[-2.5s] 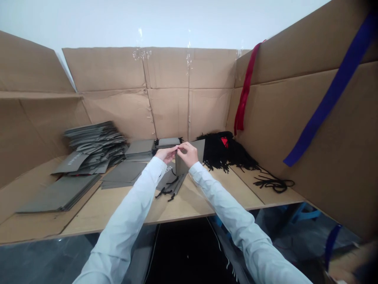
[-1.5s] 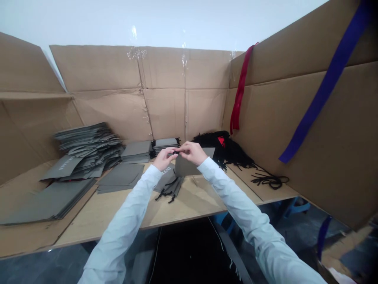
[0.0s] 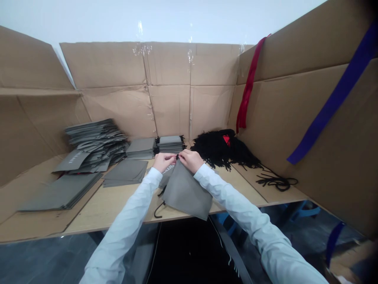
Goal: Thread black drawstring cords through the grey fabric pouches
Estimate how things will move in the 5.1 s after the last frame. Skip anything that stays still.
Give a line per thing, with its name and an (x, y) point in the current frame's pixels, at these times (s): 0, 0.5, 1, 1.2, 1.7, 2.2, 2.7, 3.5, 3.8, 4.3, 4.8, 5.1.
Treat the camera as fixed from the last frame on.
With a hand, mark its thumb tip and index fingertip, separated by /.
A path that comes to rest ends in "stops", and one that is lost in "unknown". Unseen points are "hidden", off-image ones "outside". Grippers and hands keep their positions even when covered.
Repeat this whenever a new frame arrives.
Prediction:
grey fabric pouch: (187, 191) (192, 192) (195, 192) (195, 192) (201, 191) (205, 176) (197, 188) (197, 187) (196, 187) (196, 189) (192, 191) (193, 192)
black drawstring cord: (177, 156) (177, 159) (178, 162) (178, 161) (178, 166) (177, 162) (176, 161) (176, 159) (176, 159) (175, 162) stops
left hand: (176, 158)/(178, 156) (177, 163)/(176, 160) (178, 164)/(179, 164) (177, 163)/(178, 163) (174, 167)/(175, 167) (170, 161)/(172, 162) (171, 162)/(173, 162) (175, 155)/(173, 163) (176, 155)/(173, 162) (176, 157)/(174, 163) (173, 157)/(169, 165) (172, 157)/(170, 165)
right hand: (179, 157)/(179, 157) (179, 159)/(178, 159) (180, 161)/(178, 161) (180, 162)/(178, 158) (179, 175)/(180, 169) (179, 170)/(178, 164) (174, 164)/(172, 161) (175, 162)/(173, 159) (174, 162)/(175, 158) (174, 165)/(176, 164) (175, 165)/(175, 168) (175, 166)/(174, 168)

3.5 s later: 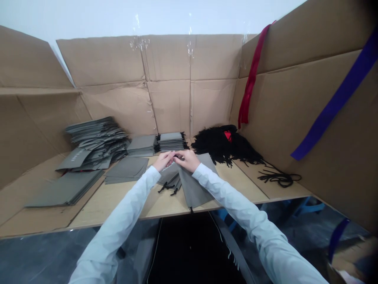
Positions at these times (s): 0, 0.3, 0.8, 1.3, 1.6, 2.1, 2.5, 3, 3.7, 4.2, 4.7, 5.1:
grey fabric pouch: (197, 184) (196, 183) (196, 186) (192, 188) (193, 189) (193, 188) (193, 188) (195, 186) (195, 189) stops
right hand: (175, 159)/(173, 156) (174, 159)/(175, 155) (174, 162)/(176, 161) (175, 162)/(175, 165) (175, 163)/(174, 165) (177, 162)/(176, 164) (177, 161)/(176, 163) (176, 162)/(174, 164) (178, 161)/(178, 162) (176, 159)/(176, 164) (177, 158)/(180, 162) (177, 157)/(177, 164)

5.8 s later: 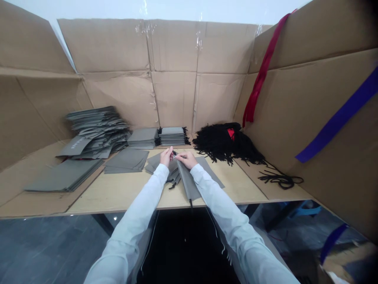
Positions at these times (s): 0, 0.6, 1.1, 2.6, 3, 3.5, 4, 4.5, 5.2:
left hand: (171, 146)/(172, 153) (181, 155)/(181, 150) (180, 154)/(180, 152) (176, 153)/(174, 151) (177, 154)/(174, 152) (173, 150)/(172, 150) (179, 155)/(178, 152) (177, 152)/(176, 151) (174, 150)/(174, 149)
right hand: (176, 157)/(175, 158) (179, 154)/(177, 155) (179, 154)/(176, 154) (176, 157)/(176, 155) (175, 158)/(179, 158) (177, 157)/(178, 155) stops

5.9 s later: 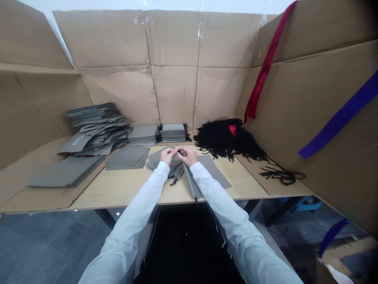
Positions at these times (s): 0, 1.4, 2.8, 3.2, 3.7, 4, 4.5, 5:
left hand: (178, 149)/(176, 153) (181, 152)/(181, 150) (181, 156)/(181, 151) (180, 155)/(180, 151) (180, 157)/(180, 156) (179, 159)/(178, 159) (179, 158)/(177, 159) (180, 154)/(179, 158)
right hand: (178, 153)/(176, 150) (179, 153)/(176, 152) (180, 152)/(179, 158) (180, 153)/(179, 154) (180, 155)/(179, 156) (180, 156)/(179, 157) (180, 155)/(179, 157) (182, 153)/(181, 154)

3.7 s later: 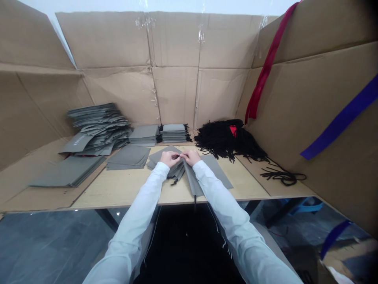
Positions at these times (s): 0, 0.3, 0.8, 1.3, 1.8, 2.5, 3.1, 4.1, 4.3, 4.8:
black drawstring cord: (178, 156) (178, 157) (178, 156) (180, 153) (179, 152) (178, 151) (179, 153) (179, 155) (177, 153) (189, 145)
left hand: (180, 158)/(180, 157) (180, 159)/(179, 160) (180, 158)/(178, 159) (181, 154)/(180, 158) (179, 152)/(178, 152) (176, 150)/(175, 150) (179, 152)/(178, 151) (180, 152)/(179, 151) (172, 147)/(177, 150) (190, 171)/(194, 169)
right hand: (181, 155)/(179, 156) (180, 156)/(180, 157) (180, 155)/(180, 157) (183, 153)/(182, 154) (182, 153)/(181, 155) (181, 153)/(179, 156) (179, 156)/(179, 147) (178, 156)/(182, 156) (178, 156)/(181, 155) (187, 145)/(190, 144)

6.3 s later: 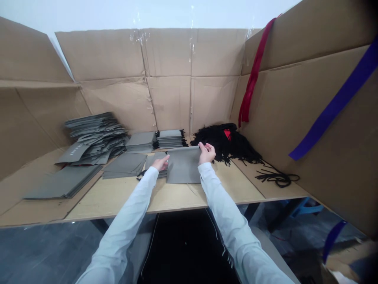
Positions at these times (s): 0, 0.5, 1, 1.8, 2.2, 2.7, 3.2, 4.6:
grey fabric pouch: (184, 165) (160, 145) (147, 173) (159, 182) (157, 182) (158, 182) (158, 181) (171, 182)
black drawstring cord: (167, 154) (136, 127) (156, 146) (181, 155) (183, 158) stops
thin metal threading needle: (171, 170) (185, 182) hidden hidden hidden hidden hidden hidden
left hand: (169, 155)/(166, 161) (144, 124)/(143, 129) (157, 146)/(155, 146) (183, 161)/(182, 154) (187, 163)/(184, 155) (187, 161)/(187, 163) (184, 163)/(187, 159) (185, 161)/(184, 160)
right hand: (201, 142)/(206, 144) (180, 162)/(188, 154) (197, 165)/(196, 165) (183, 162)/(181, 154) (182, 159)/(181, 154) (186, 157)/(188, 156) stops

